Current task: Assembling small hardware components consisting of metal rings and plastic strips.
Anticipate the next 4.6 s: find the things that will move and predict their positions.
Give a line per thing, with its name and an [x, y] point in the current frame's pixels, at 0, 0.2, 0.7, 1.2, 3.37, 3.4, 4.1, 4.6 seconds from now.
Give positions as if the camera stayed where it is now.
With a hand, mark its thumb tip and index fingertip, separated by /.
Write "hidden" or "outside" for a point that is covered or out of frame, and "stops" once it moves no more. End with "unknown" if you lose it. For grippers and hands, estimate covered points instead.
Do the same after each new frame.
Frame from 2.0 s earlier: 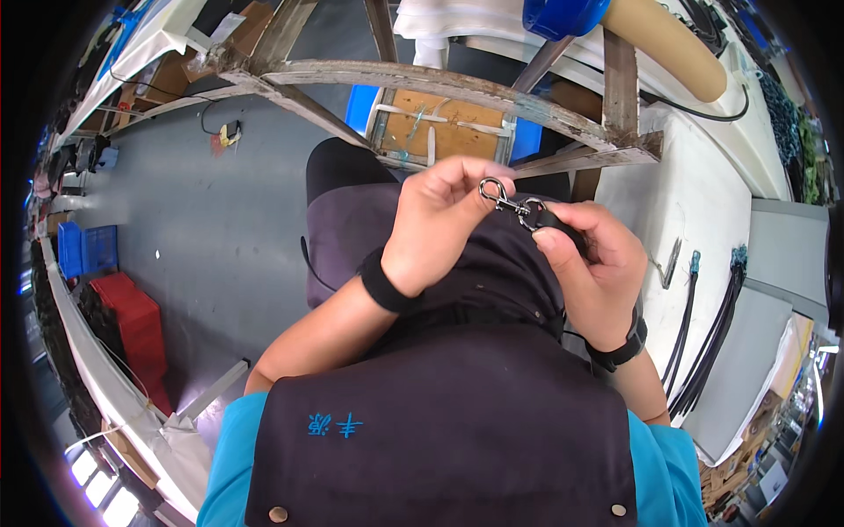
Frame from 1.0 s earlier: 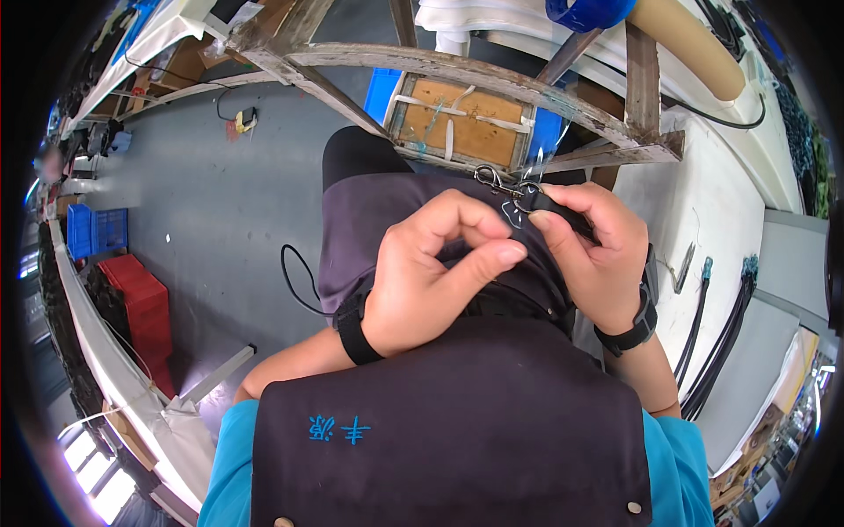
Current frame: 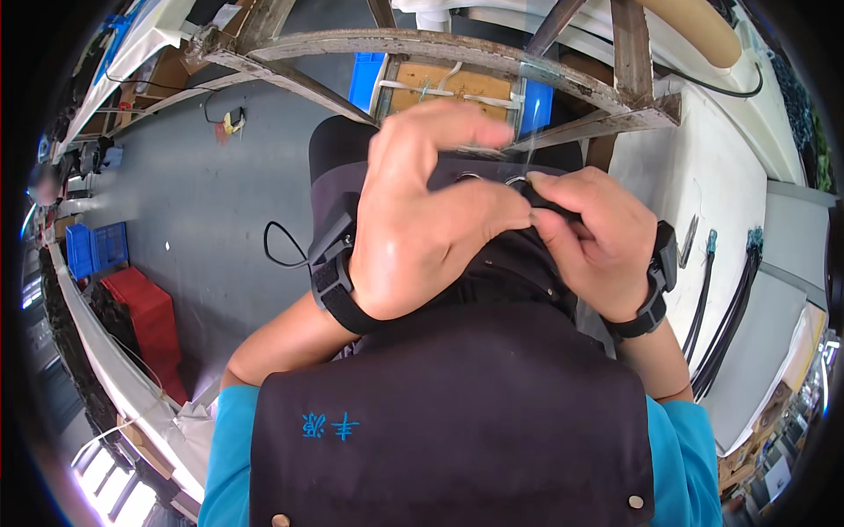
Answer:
black strap with metal snap hook: [538, 196] [542, 200] [540, 216] [545, 187] [556, 209] stops
left hand: [495, 211]/[510, 206] [514, 211]/[509, 188] [524, 183]/[518, 159] [525, 169]/[527, 171] [531, 194]/[537, 169] [529, 200]/[536, 170] [523, 180]/[517, 187] [515, 222]/[529, 172]
right hand: [531, 214]/[542, 184] [531, 215]/[542, 187] [522, 231]/[540, 204] [539, 198]/[557, 195] [562, 197]/[569, 217] [561, 191]/[568, 219] [542, 225]/[557, 180] [544, 228]/[555, 194]

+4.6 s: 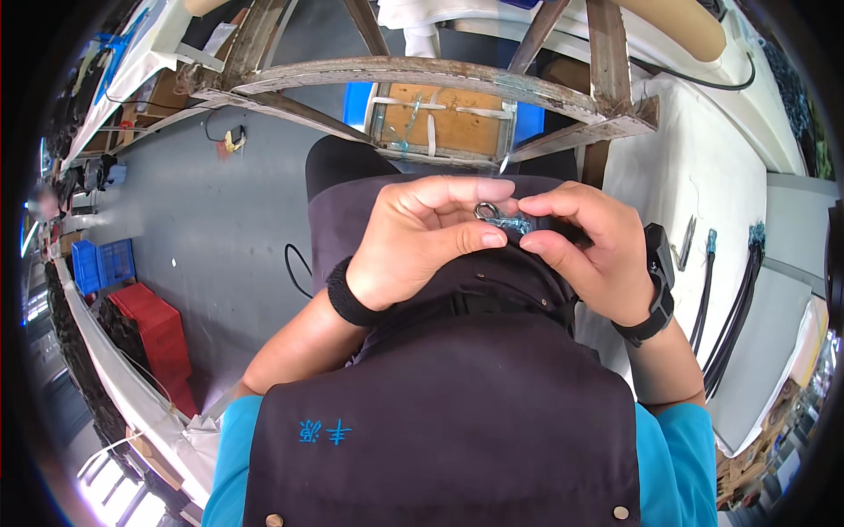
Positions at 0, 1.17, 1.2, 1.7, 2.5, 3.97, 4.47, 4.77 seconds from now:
black strap with metal snap hook: [534, 227] [531, 247] [527, 247] [529, 253] [541, 267] hidden [708, 252] [703, 242]
small metal thread snips: [687, 242] [649, 212] [626, 214] [524, 204] [689, 216] stops
left hand: [496, 238]/[507, 188] [476, 228]/[480, 230] [474, 230]/[478, 232] [476, 238]/[483, 238] [492, 240]/[500, 234] [458, 237]/[485, 220] [454, 236]/[471, 225] [470, 226]/[483, 218]
right hand: [525, 242]/[534, 208] [652, 229]/[645, 218] [635, 222]/[623, 213] [532, 200]/[524, 216] [524, 282]/[542, 230] unknown

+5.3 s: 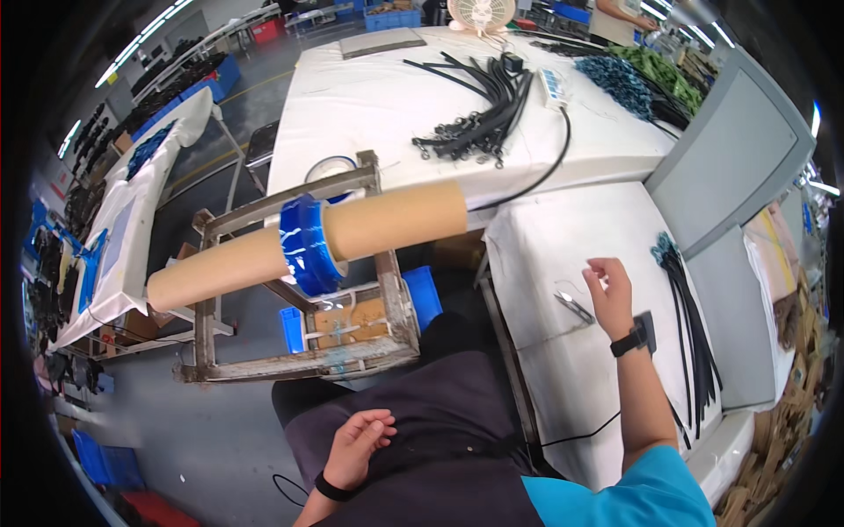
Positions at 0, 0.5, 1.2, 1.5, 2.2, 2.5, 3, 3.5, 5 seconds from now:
black strap with metal snap hook: hidden hidden [560, 52] [594, 94] [547, 131] [547, 141] [572, 117] [436, 430] [385, 440]
left hand: [377, 423]/[385, 413] [370, 416]/[377, 406] [370, 410]/[376, 397] [365, 418]/[373, 405] [361, 428]/[368, 415] [359, 427]/[365, 417] [355, 422]/[362, 410] [383, 444]/[411, 415] [350, 432]/[361, 426]
right hand: [590, 271]/[596, 264] [464, 157]/[458, 140] outside outside [568, 36]/[564, 42] [582, 55]/[578, 60] [643, 29]/[623, 21] [440, 435]/[434, 450] [422, 437]/[420, 423]

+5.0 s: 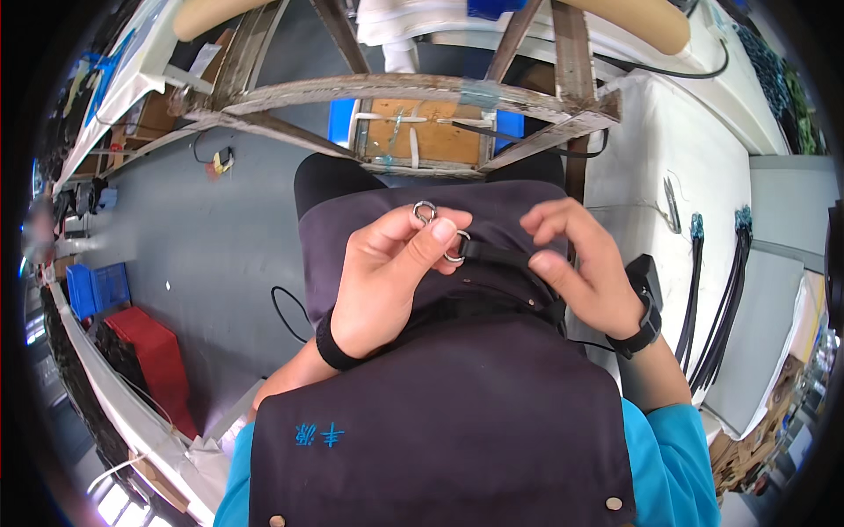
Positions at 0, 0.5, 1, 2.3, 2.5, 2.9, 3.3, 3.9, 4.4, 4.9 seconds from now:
black strap with metal snap hook: [491, 253] [474, 248] [489, 248] [504, 191] [497, 192] [492, 194] [493, 196] [483, 207] [497, 225] [514, 204]
left hand: [440, 225]/[458, 221] [433, 225]/[448, 222] [441, 223]/[456, 220] [461, 213]/[462, 198] [458, 229]/[462, 215] [457, 246]/[461, 213] [457, 253]/[455, 236] [462, 242]/[455, 229] [467, 209]/[451, 200] [412, 168]/[387, 144]
right hand: [531, 265]/[537, 244] [471, 264]/[483, 228] [493, 264]/[505, 233] [497, 211]/[510, 177] [491, 209]/[504, 174] [492, 215]/[495, 181] [486, 218]/[495, 185] [484, 226]/[488, 194] [482, 242]/[489, 210] [500, 222]/[512, 192]

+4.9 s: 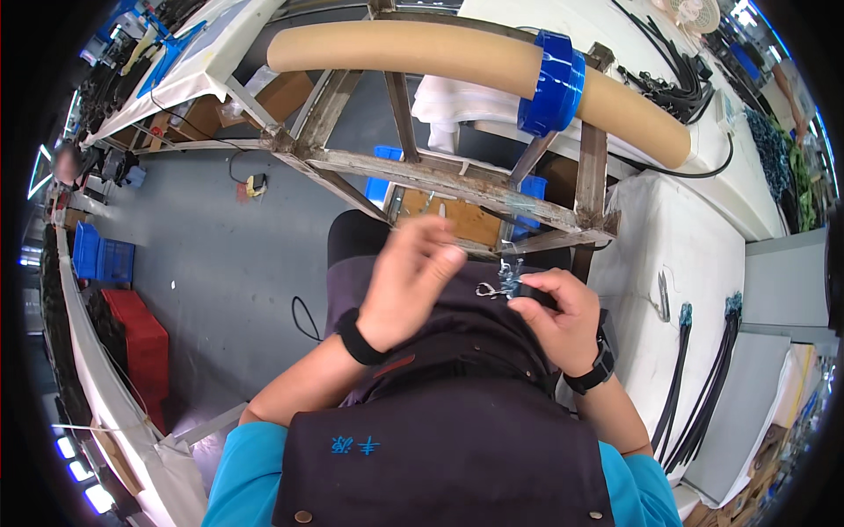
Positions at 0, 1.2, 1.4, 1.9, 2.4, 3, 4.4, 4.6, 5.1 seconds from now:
black strap with metal snap hook: [526, 290] [558, 271] [549, 276] [539, 280] [515, 322] [507, 323] [512, 327] [502, 333] [514, 335]
roll of blue plastic film: [553, 83] [553, 83] [567, 72] [487, 52] [482, 111] stops
left hand: [450, 249]/[431, 224] [593, 176]/[633, 88] [585, 105]/[552, 23] [515, 63]/[492, 11] [441, 283]/[449, 274] [478, 298]/[482, 294] [476, 342]/[484, 312] [473, 321]/[475, 297] [455, 287]/[464, 291]
right hand: [513, 303]/[526, 280] [544, 277]/[552, 261] [538, 284]/[546, 268] [524, 289]/[532, 271] [500, 335]/[508, 310] [494, 334]/[504, 318] [501, 307]/[510, 332] [501, 308]/[487, 320] [489, 340]/[500, 313]

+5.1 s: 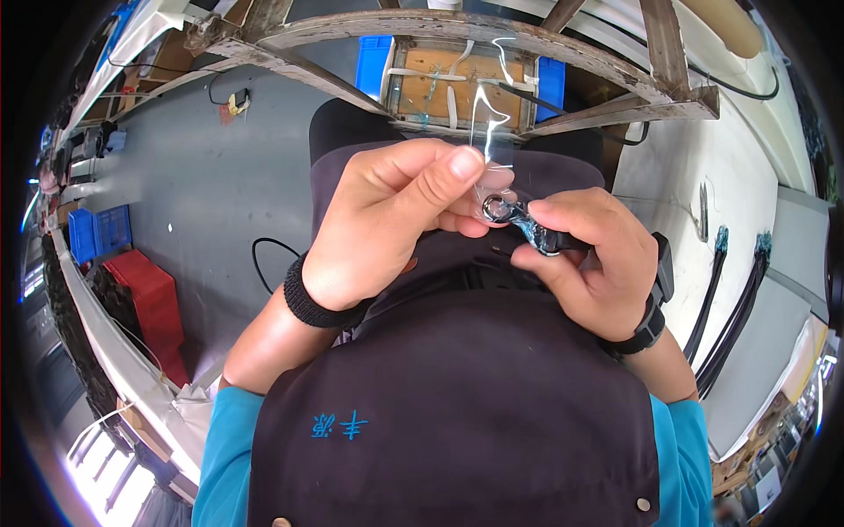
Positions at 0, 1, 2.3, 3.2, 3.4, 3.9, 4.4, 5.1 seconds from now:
black strap with metal snap hook: [561, 241] [519, 226] [537, 272] [553, 271] [554, 260] [507, 275] [709, 337] [779, 336]
small metal thread snips: [703, 211] [703, 211] [543, 214] [701, 226] [698, 239] stops
left hand: [471, 165]/[485, 173] [471, 252]/[476, 205] [462, 249]/[468, 221] [481, 245]/[491, 216] [477, 235]/[485, 209] [483, 283]/[492, 281] [456, 210]/[466, 181] [479, 221]/[491, 198]
right hand: [522, 246]/[541, 206] [509, 227]/[520, 234] [570, 196]/[551, 220] [703, 232]/[712, 235] [592, 252]/[615, 200] [514, 268]/[496, 283] [749, 329]/[759, 286] [773, 339]/[781, 328]

